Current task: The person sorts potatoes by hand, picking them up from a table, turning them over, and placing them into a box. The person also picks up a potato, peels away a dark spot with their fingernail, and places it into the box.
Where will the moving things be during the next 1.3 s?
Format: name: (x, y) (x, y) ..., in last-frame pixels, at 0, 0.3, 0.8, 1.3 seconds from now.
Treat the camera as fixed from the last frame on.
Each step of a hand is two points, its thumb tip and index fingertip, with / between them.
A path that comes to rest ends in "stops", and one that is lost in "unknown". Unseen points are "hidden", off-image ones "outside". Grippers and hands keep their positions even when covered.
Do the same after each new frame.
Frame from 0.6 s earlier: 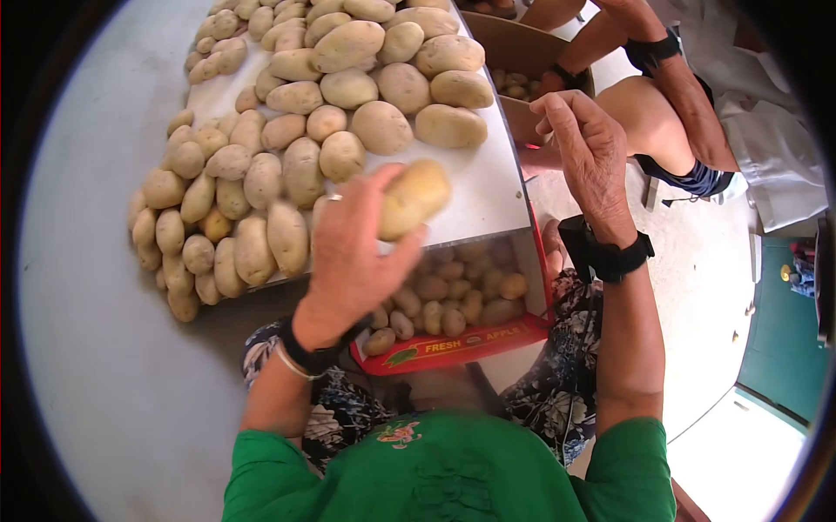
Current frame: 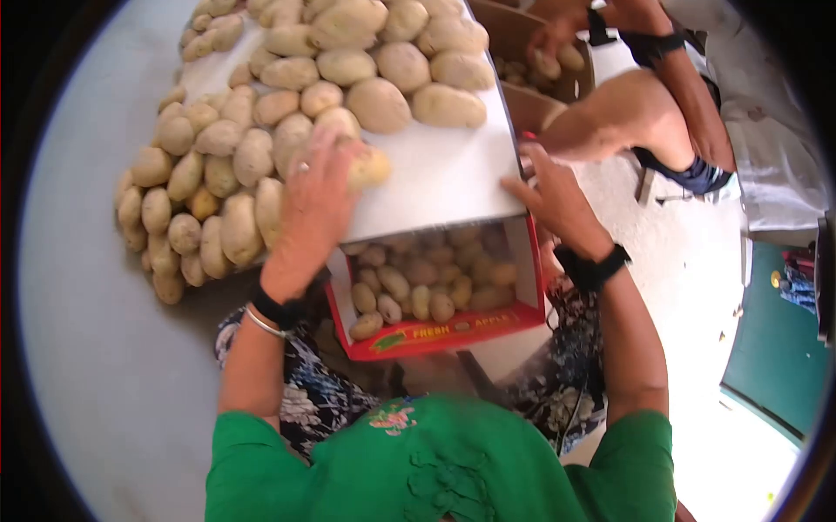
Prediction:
left hand: (351, 188)/(356, 139) (360, 188)/(355, 146) (380, 207)/(363, 135) (365, 220)/(358, 148)
right hand: (507, 179)/(522, 156) (552, 169)/(560, 173) (492, 287)/(489, 278) (478, 270)/(478, 258)

